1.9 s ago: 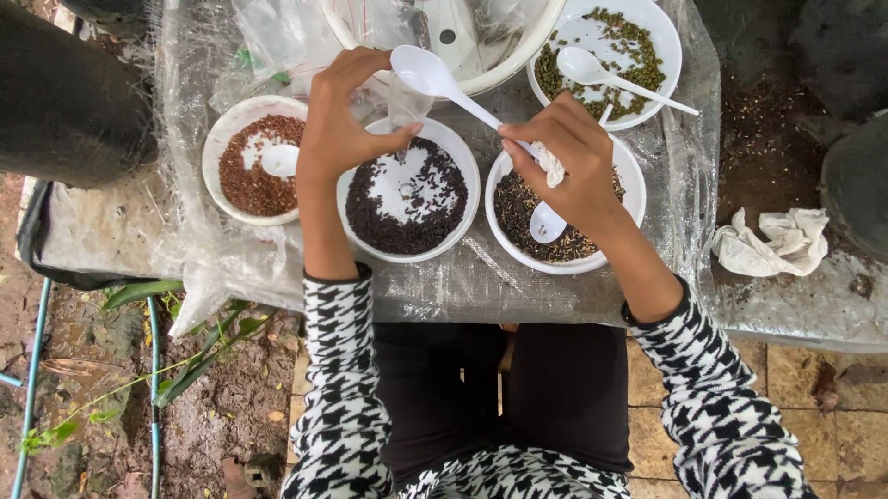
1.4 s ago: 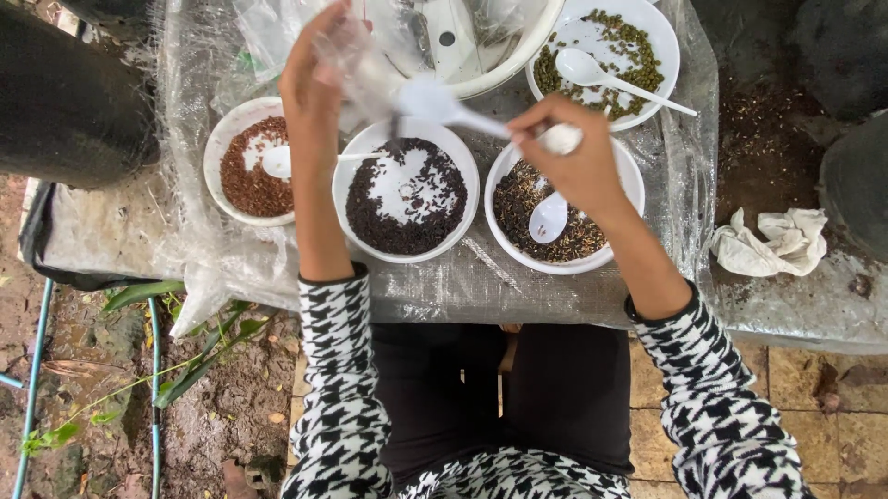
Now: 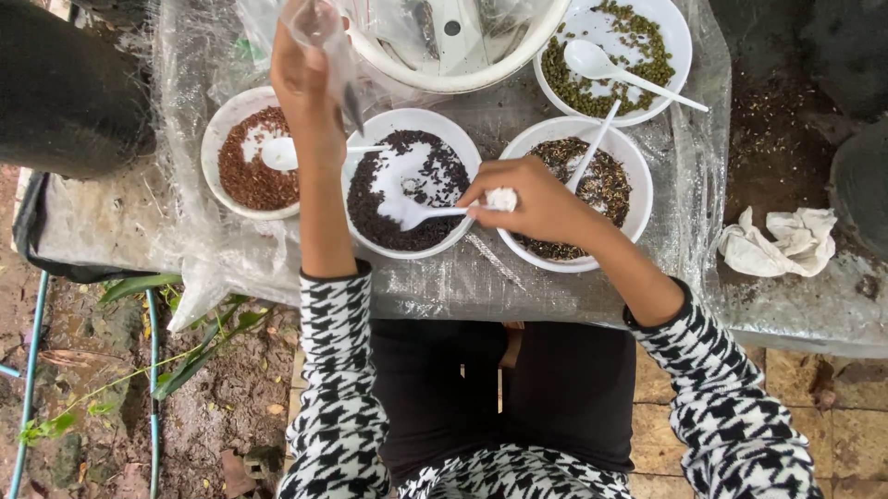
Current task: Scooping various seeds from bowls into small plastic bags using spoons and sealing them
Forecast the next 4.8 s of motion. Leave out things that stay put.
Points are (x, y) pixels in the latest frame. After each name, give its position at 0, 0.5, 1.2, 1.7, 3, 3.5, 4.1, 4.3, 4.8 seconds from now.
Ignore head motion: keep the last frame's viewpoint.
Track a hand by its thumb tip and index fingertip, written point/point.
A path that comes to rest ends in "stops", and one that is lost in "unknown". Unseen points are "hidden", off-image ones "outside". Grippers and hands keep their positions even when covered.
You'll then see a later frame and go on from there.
white plastic spoon (black seeds): (430, 212) (472, 139) (473, 93) (471, 86) (448, 190) stops
small zip bag (black seeds): (330, 58) (362, 71) (400, 100) (401, 95) (390, 72) (479, 107) (503, 83) (511, 77) (495, 104)
small wad of white tissue: (499, 200) (589, 130) (574, 150) (574, 159) (518, 156) (535, 152) stops
left hand: (322, 58)/(313, 3) (406, 89)/(365, 9) (438, 125)/(418, 65) (433, 123)/(413, 66) (332, 32)/(394, 7) (473, 138)/(490, 84) (487, 138)/(453, 134) (494, 137)/(491, 123) (491, 139)/(488, 128)
right hand: (468, 214)/(459, 210) (534, 145)/(526, 128) (528, 129)/(521, 115) (528, 129)/(524, 118) (482, 202)/(484, 148) (497, 147)/(493, 145) (492, 142)/(491, 144) (499, 139)/(500, 149) (495, 142)/(491, 131)

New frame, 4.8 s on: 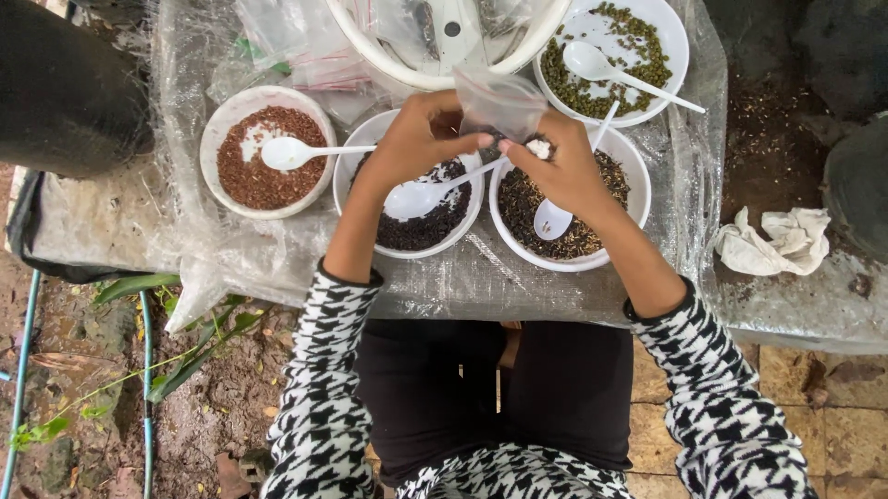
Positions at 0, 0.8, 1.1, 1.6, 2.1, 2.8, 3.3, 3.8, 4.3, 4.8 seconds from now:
small zip bag (black seeds): (498, 105) (519, 62) (513, 65) (491, 78) (487, 84) (366, 63) outside outside outside outside
small wad of white tissue: (538, 148) (559, 135) (555, 136) (545, 144) (545, 143) (505, 158) (491, 168) (484, 173) (511, 158) (526, 155)
left hand: (494, 141)/(490, 129) (484, 112)/(464, 121) (489, 120)/(455, 123) (487, 122)/(489, 116) (485, 117)/(471, 127) (358, 69)/(360, 80) outside outside outside/(276, 5) (323, 64)/(311, 70)
right hand: (498, 144)/(494, 132) (518, 118)/(516, 115) (513, 121)/(518, 134) (504, 136)/(502, 115) (501, 139)/(520, 141) (485, 139)/(489, 136) (476, 153)/(482, 150) (470, 156)/(475, 152) (496, 143)/(499, 141) (509, 139)/(515, 141)

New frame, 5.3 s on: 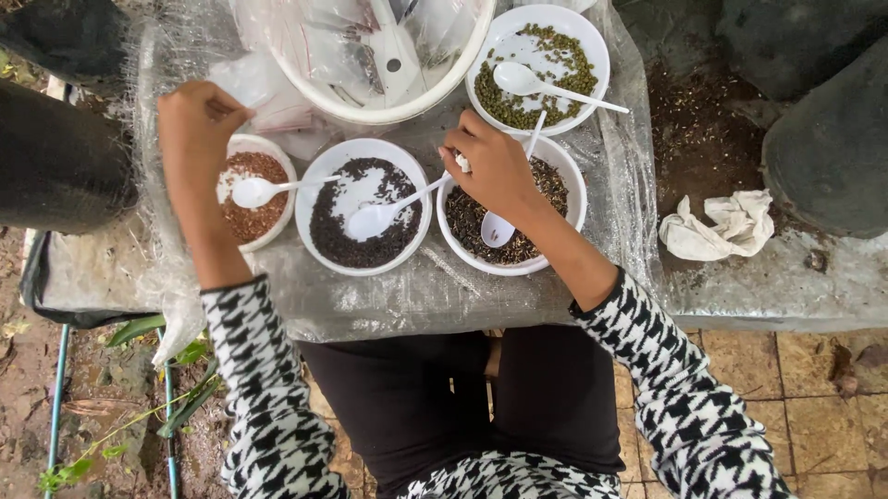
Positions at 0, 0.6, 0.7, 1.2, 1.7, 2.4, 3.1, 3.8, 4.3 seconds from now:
small zip bag (mixed seeds): (255, 86) (453, 89) (443, 81) (451, 114) (446, 124) (443, 141) (429, 129) (427, 123) (426, 141)
small wad of white tissue: (462, 162) (491, 145) (487, 146) (495, 143) (489, 144) (494, 133) (434, 137) (414, 110) (412, 132)
left hand: (248, 115)/(243, 114) (460, 149)/(451, 144) (455, 144)/(447, 142) (450, 147)/(447, 145) (480, 172)/(475, 112) (481, 168)/(443, 108) (457, 157)/(433, 84) (377, 105)/(409, 66) (411, 116)/(424, 78)
right hand: (444, 151)/(449, 153) (461, 126)/(446, 123) (460, 129)/(443, 116) (471, 132)/(463, 128) (469, 136)/(466, 137) (471, 122)/(470, 106) (433, 155)/(425, 141) (420, 204)/(434, 141) (427, 200)/(423, 146)

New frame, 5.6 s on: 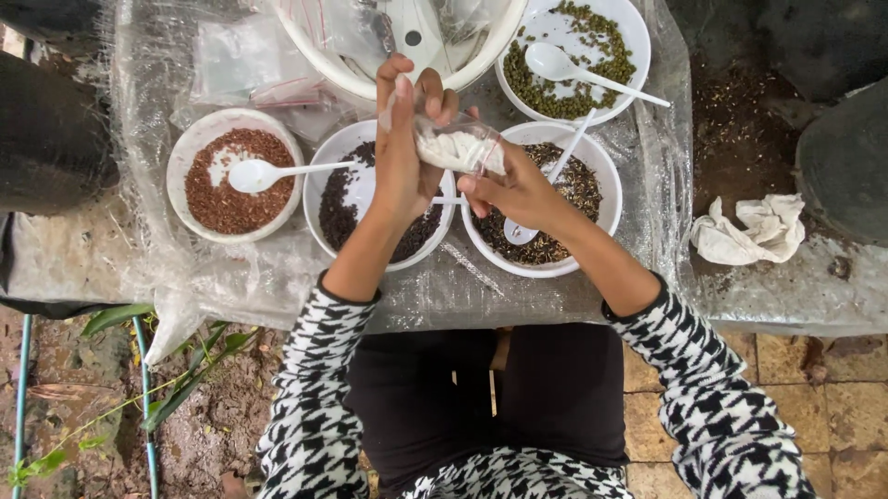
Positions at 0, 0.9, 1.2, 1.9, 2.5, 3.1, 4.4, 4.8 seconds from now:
white plastic spoon (mixed seeds): (554, 176) (554, 176) (554, 176) (554, 176) (554, 176) (552, 181) (548, 137) (551, 147)
small zip bag (mixed seeds): (455, 141) (434, 126) (447, 125) (471, 132) (481, 123) (493, 160) stops
small wad of white tissue: (461, 151) (513, 142) (513, 144) (530, 137) (619, 95) (607, 101) (626, 102) (625, 105)
left hand: (405, 84)/(416, 71) (373, 77)/(412, 80) (398, 80)/(417, 77) (512, 134)/(473, 69) (517, 143)/(481, 79) (529, 174)/(510, 124) (521, 174)/(502, 131) (524, 172)/(503, 129)
right hand: (458, 185)/(446, 145) (472, 151)/(479, 108) (483, 134)/(486, 125) (492, 123)/(503, 130) (601, 62)/(605, 89) (571, 101)/(585, 109) (591, 89)/(590, 83) (590, 95)/(586, 89)

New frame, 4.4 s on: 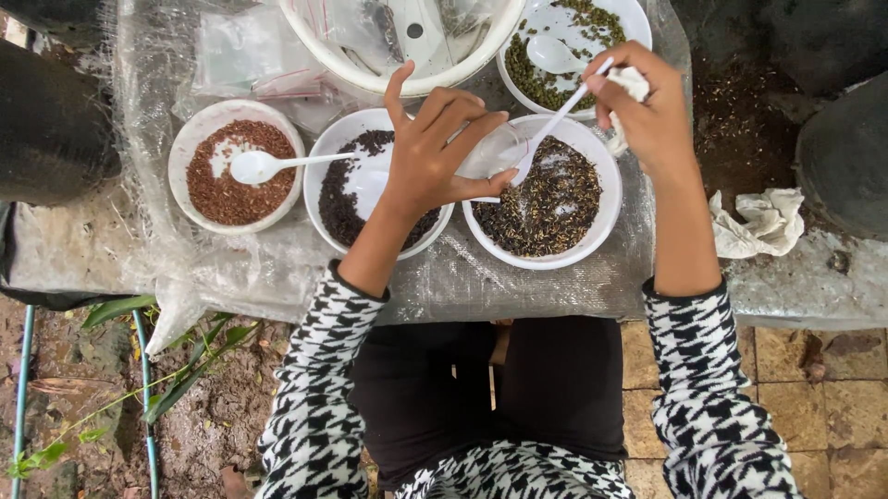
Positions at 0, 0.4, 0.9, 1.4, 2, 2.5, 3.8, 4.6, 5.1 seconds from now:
white plastic spoon (mixed seeds): (547, 128) (550, 138) (593, 96) (584, 100) (576, 106) (585, 111) (561, 159) (553, 173) (553, 173)
small zip bag (mixed seeds): (493, 152) (493, 150) (493, 140) (495, 146) (494, 150) (495, 146) (484, 143) (528, 104) (509, 85)
small wad of white tissue: (626, 94) (625, 98) (687, 81) (676, 84) (676, 97) (683, 93) (628, 98) (585, 121) (569, 128)
left hand: (519, 164)/(501, 122) (522, 162)/(502, 119) (524, 160)/(498, 97) (526, 166)/(504, 108) (526, 165)/(506, 109) (528, 170)/(505, 110) (494, 176)/(490, 99) (527, 186)/(517, 108) (516, 154)/(506, 112)
right hand: (591, 81)/(589, 75) (589, 88)/(586, 82) (660, 42)/(663, 45) (645, 46)/(651, 52) (640, 68)/(643, 68) (653, 67)/(657, 71) (591, 90)/(590, 93) (537, 121)/(550, 114) (530, 135)/(533, 128)

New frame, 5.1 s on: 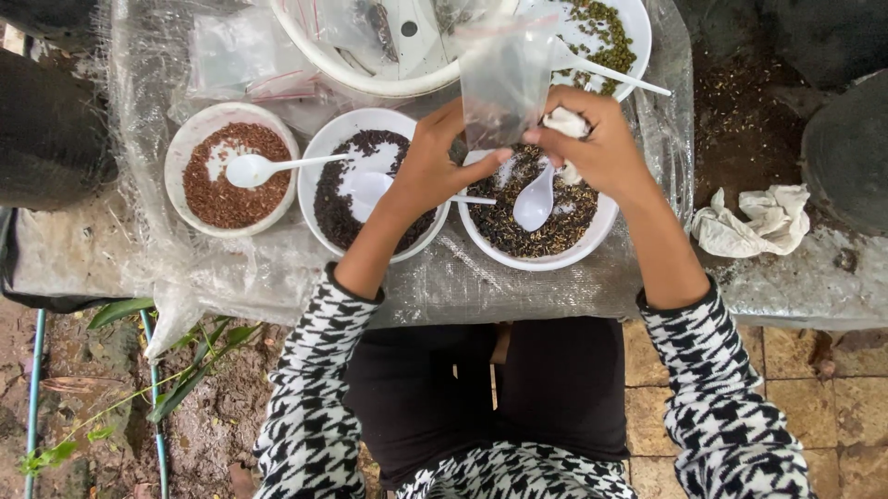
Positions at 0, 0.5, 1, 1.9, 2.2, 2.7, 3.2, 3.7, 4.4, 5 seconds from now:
small zip bag (mixed seeds): (504, 83) (506, 115) (488, 76) (498, 85) (504, 80) (507, 77) (535, 62) (527, 100) (508, 82) (477, 97)
left hand: (511, 154)/(502, 111) (510, 148)/(508, 121) (501, 137)/(495, 127) (505, 140)/(498, 118) (501, 139)/(500, 122) (504, 140)/(501, 110) (488, 119)/(473, 134) (496, 126)/(484, 129) (500, 131)/(486, 125) (500, 139)/(489, 132)
right hand: (526, 134)/(529, 127) (520, 134)/(511, 116) (528, 126)/(537, 129) (522, 130)/(521, 130) (516, 137)/(507, 116) (525, 128)/(518, 122) (533, 118)/(527, 111) (522, 133)/(517, 125) (521, 129)/(509, 118) (517, 137)/(524, 137)

